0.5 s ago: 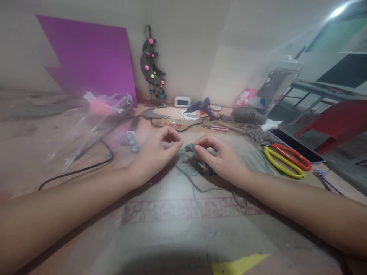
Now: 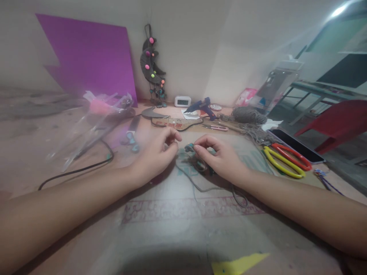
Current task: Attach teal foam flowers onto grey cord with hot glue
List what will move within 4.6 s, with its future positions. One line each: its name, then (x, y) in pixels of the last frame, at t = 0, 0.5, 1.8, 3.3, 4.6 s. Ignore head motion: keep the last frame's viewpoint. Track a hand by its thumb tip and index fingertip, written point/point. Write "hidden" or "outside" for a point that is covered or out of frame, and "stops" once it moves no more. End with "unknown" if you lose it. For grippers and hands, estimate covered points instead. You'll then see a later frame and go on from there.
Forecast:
left hand: (175, 144)/(178, 141) (189, 148)/(186, 150) (187, 148)/(185, 150) stops
right hand: (194, 148)/(194, 151) (195, 146)/(195, 150) (195, 145)/(195, 150) (199, 139)/(194, 144) (203, 114)/(204, 110)

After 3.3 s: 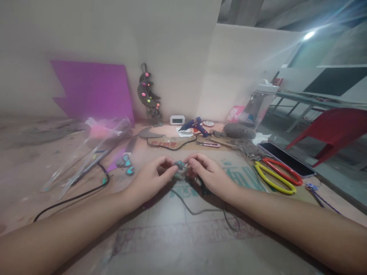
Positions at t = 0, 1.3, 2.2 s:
blue hot glue gun: (194, 125) (194, 125) (219, 155)
right hand: (189, 160)/(185, 165) (196, 132)/(197, 127) (212, 162)/(210, 167)

